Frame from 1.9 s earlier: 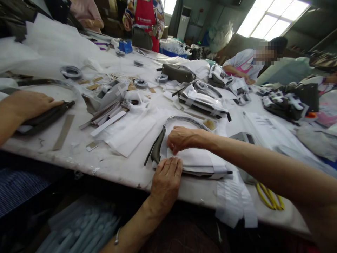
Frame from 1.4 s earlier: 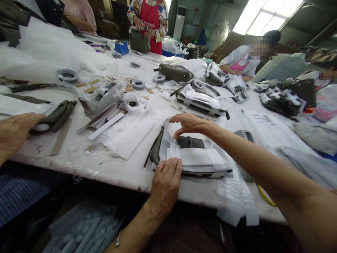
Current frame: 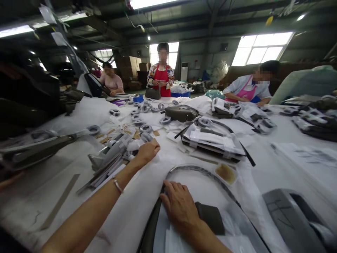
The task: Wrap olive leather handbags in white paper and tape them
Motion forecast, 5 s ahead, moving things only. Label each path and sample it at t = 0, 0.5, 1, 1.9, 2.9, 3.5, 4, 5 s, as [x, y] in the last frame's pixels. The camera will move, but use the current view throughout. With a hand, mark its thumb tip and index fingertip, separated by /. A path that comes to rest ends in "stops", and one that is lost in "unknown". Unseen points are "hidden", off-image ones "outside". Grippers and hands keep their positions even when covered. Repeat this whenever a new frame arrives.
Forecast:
brown hang tag with string: [156, 143] [157, 141] [157, 139] [180, 175] [178, 196] [169, 181] [177, 219] [166, 193]
right hand: [164, 195]/[163, 184] [161, 200]/[163, 184] [162, 193]/[166, 180] [179, 185]/[179, 182] [186, 180]/[187, 176] [176, 193]/[174, 182] [177, 188]/[176, 186] [184, 191]/[184, 183]

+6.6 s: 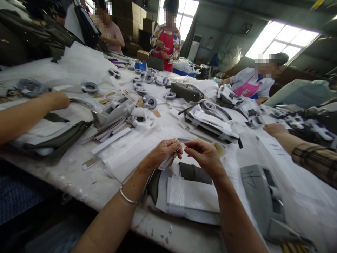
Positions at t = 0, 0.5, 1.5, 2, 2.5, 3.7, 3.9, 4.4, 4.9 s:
brown hang tag with string: [167, 162] [170, 159] [190, 162] [189, 162] [184, 166] [169, 145] [166, 145] [166, 142] [167, 140]
left hand: [182, 143]/[181, 153] [182, 142]/[178, 151] [170, 139]/[171, 144] [166, 146]/[169, 145] [170, 148]/[171, 147] [172, 139]/[169, 141] [169, 136]/[169, 140] [174, 143]/[175, 146] [164, 139]/[163, 143]
right hand: [185, 150]/[186, 147] [195, 144]/[194, 149] [213, 140]/[210, 150] [179, 145]/[177, 144] [170, 153]/[170, 153] [172, 143]/[174, 142] [172, 143]/[172, 143] [168, 147]/[168, 143] [169, 141]/[169, 143]

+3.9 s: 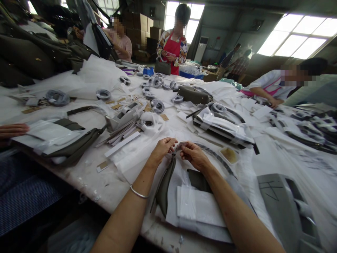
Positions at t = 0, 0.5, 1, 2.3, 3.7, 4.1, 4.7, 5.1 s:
brown hang tag with string: [174, 149] [175, 146] [176, 144] [167, 146] stops
coiled strap in plastic wrap: [157, 106] [157, 106] [157, 106] [157, 106] [178, 107] [183, 125] [191, 155] [194, 154]
left hand: [178, 139]/[178, 143] [183, 147]/[184, 150] [172, 143]/[172, 147] [155, 137]/[155, 135] [177, 107]/[175, 105] unknown
right hand: [181, 147]/[180, 147] [177, 151]/[177, 147] [178, 145]/[177, 146] [177, 151]/[175, 145] [181, 144]/[178, 141] [200, 141]/[195, 136] [195, 150]/[192, 145] [197, 148]/[193, 138]

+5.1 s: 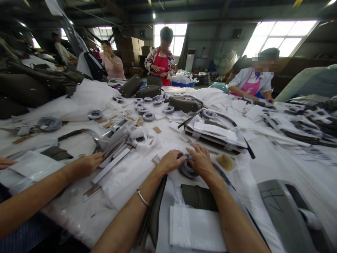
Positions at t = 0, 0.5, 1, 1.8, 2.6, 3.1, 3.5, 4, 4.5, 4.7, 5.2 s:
brown and white cardboard strip: hidden hidden hidden [122, 155] [148, 155] [182, 150] [182, 144] [182, 154] [182, 153] [177, 154] [167, 150]
brown and white cardboard strip: hidden hidden hidden hidden hidden hidden hidden hidden hidden [171, 156] [113, 141]
left hand: [184, 158]/[184, 156] [184, 159]/[184, 155] [161, 132]/[159, 131] [116, 162]/[116, 161] [149, 154]/[149, 152] [183, 160]/[181, 156] [179, 157]/[179, 155] [177, 161]/[177, 155] [176, 160]/[177, 155] [171, 155]/[172, 152] [132, 142]/[124, 134]
right hand: [191, 159]/[186, 149] [189, 162]/[185, 156] [189, 161]/[186, 155] [188, 160]/[187, 156] [189, 150]/[188, 145] [180, 155]/[178, 152] [179, 154]/[178, 153] [195, 144]/[186, 147] [191, 148]/[185, 149] [185, 154]/[182, 148] [184, 153]/[185, 152]

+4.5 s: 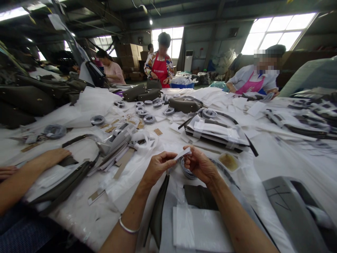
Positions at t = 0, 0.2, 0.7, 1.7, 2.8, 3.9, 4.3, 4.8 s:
coiled strap in plastic wrap: [189, 168] [189, 168] [189, 168] [192, 167] [190, 161] [186, 163] [186, 165] [190, 165]
brown and white cardboard strip: [182, 153] [178, 154] [168, 151] [214, 138] [197, 161] [192, 162] [186, 151] [193, 162]
brown and white cardboard strip: hidden [172, 157] [115, 145] [127, 155] stops
left hand: [176, 161]/[178, 156] [171, 156]/[172, 153] [133, 145]/[125, 137] [190, 163]/[189, 152] [186, 155]/[186, 152] [189, 153]/[184, 156] [184, 152]/[184, 156] [195, 168]/[193, 167]
right hand: [191, 148]/[185, 149] [185, 154]/[182, 149] [185, 153]/[185, 152] [203, 139]/[204, 139] [192, 158]/[191, 160] [191, 161]/[184, 156] [193, 162]/[183, 160] [192, 170]/[196, 162]

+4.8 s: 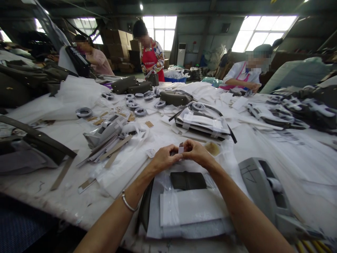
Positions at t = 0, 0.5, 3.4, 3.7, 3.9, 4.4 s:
olive leather handbag with white wrapping: [185, 201] [185, 201] [186, 204] [188, 212] [180, 211] [178, 210]
coiled strap in plastic wrap: [178, 153] [174, 156] [170, 152] [169, 157] [167, 153] [174, 152]
brown and white cardboard strip: [181, 150] [174, 152] [169, 147] [169, 148] stops
piece of clear tape: hidden hidden [307, 237] [259, 214] [176, 166] [172, 152]
left hand: [182, 154]/[181, 154] [176, 158]/[176, 152] [168, 148]/[167, 147] [172, 150]/[169, 151] stops
right hand: [179, 156]/[183, 150] [177, 156]/[176, 156] outside [267, 217]/[262, 212] [180, 168]/[180, 170] [170, 152]/[174, 157]

